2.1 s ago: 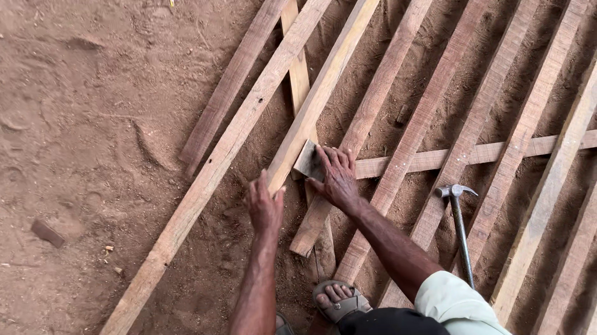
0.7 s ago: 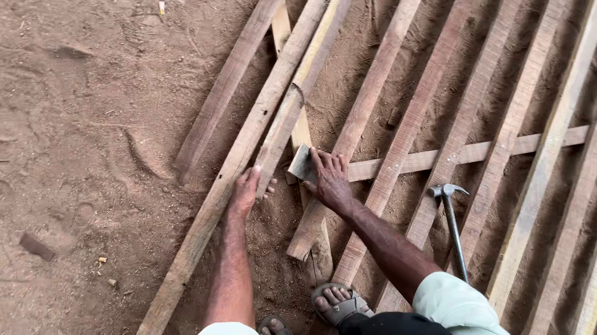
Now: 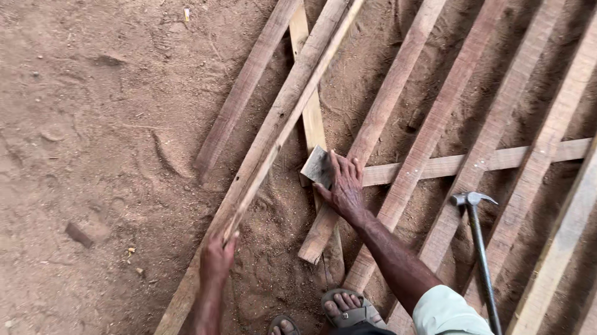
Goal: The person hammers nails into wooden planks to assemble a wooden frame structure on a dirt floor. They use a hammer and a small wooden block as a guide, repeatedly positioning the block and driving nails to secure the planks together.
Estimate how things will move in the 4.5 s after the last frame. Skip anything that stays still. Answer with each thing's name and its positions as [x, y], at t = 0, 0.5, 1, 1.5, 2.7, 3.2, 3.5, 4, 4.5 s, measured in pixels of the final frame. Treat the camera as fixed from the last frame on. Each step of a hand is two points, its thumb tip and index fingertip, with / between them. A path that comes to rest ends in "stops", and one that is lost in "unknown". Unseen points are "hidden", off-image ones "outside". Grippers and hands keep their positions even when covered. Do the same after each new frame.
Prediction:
pale wooden plank with yellow streak: [300, 104] [321, 110] [331, 110] [327, 115] [328, 118] [290, 120] [313, 130] stops
left hand: [234, 239]/[230, 236] [273, 222]/[254, 210] [265, 218]/[245, 207] [250, 244]/[226, 230] [277, 225]/[255, 207] [261, 206]/[242, 192] [277, 197]/[263, 184] [383, 240]/[380, 232] [415, 261]/[414, 254]
right hand: [314, 187]/[333, 152] [314, 186]/[332, 154] [317, 187]/[332, 155] [320, 182]/[340, 148] [341, 186]/[355, 158] [419, 269]/[421, 262] [415, 282]/[423, 280] [427, 283]/[432, 285] [426, 249]/[419, 249]

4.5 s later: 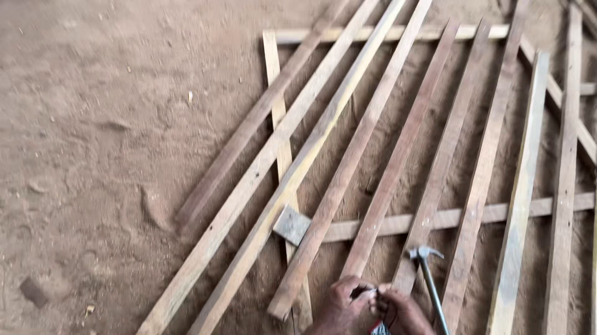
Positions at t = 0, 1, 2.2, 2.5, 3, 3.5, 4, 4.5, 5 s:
pale wooden plank with yellow streak: [290, 182] [290, 182] [290, 182] [290, 182] [290, 182] [290, 182] [272, 185] stops
steel claw hammer: [432, 288] [421, 279] [286, 195] [294, 183] [291, 196] [290, 194] [300, 185] [287, 180] [308, 192]
small steel nail: [373, 292] hidden [270, 195] [272, 191] [272, 190] [274, 190] hidden hidden hidden
left hand: [372, 293]/[370, 286] [256, 195]/[256, 193] [276, 190]/[274, 190] [277, 191]/[275, 188] [281, 189]/[279, 187] [282, 188]/[279, 189] [270, 204]/[264, 197] [275, 207]/[262, 204] [270, 204]/[261, 204]
right hand: [384, 287]/[378, 288] [419, 301]/[429, 298] [310, 226]/[305, 205] [318, 221]/[312, 198] [313, 224]/[306, 202] [313, 221]/[304, 201] [319, 222]/[312, 197] [311, 216]/[306, 197] [312, 213]/[310, 198]

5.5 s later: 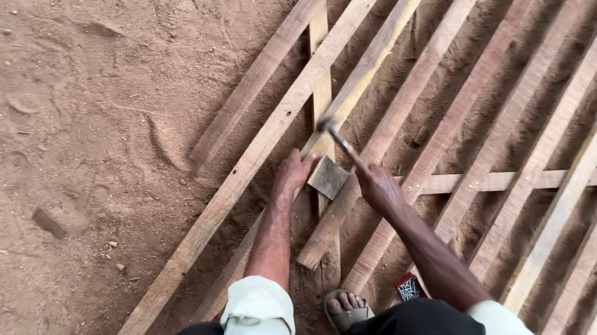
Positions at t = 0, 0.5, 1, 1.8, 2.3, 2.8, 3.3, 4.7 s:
steel claw hammer: [345, 146] [362, 125] [366, 126] [356, 150] [391, 182] [391, 182] [391, 182] [376, 177]
small steel nail: hidden hidden hidden hidden hidden hidden [416, 247] [309, 149]
left hand: [312, 152]/[295, 148] [312, 157]/[294, 151] [309, 161]/[302, 161] [303, 157]/[288, 154] [289, 155]/[282, 144] [393, 219]/[397, 213] [410, 248]/[409, 247] [311, 148]/[312, 143]
right hand: [362, 164]/[361, 156] [374, 165]/[368, 148] [374, 165]/[375, 144] [367, 171]/[368, 153] [417, 288]/[420, 288] [409, 299]/[413, 300] [422, 246]/[421, 255] [377, 210]/[385, 182]

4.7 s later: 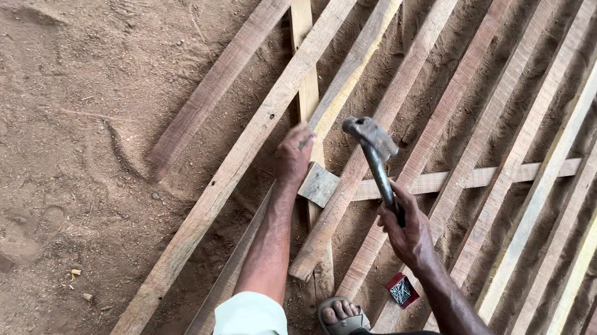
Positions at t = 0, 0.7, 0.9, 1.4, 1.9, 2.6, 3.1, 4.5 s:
pale wooden plank with yellow streak: [315, 128] [312, 133] [310, 125] [315, 138] [309, 114] [315, 138] [315, 117] [327, 122]
steel claw hammer: [380, 175] [359, 146] [333, 151] [344, 145] [341, 111] [334, 155] [360, 137] [400, 167]
small steel nail: [306, 140] [295, 144] [295, 130] hidden hidden hidden hidden hidden
left hand: [309, 140]/[309, 134] [297, 140]/[298, 129] [285, 135]/[288, 124] [286, 148]/[285, 136] [278, 145]/[278, 134] [278, 142]/[278, 132] [287, 133]/[281, 123] [404, 249]/[405, 245]
right hand: [381, 211]/[391, 182] [375, 198]/[375, 170] [360, 189]/[355, 165] [356, 174]/[356, 151] [364, 173]/[363, 156] [347, 188]/[345, 160] [372, 166]/[377, 148] [408, 250]/[402, 253]

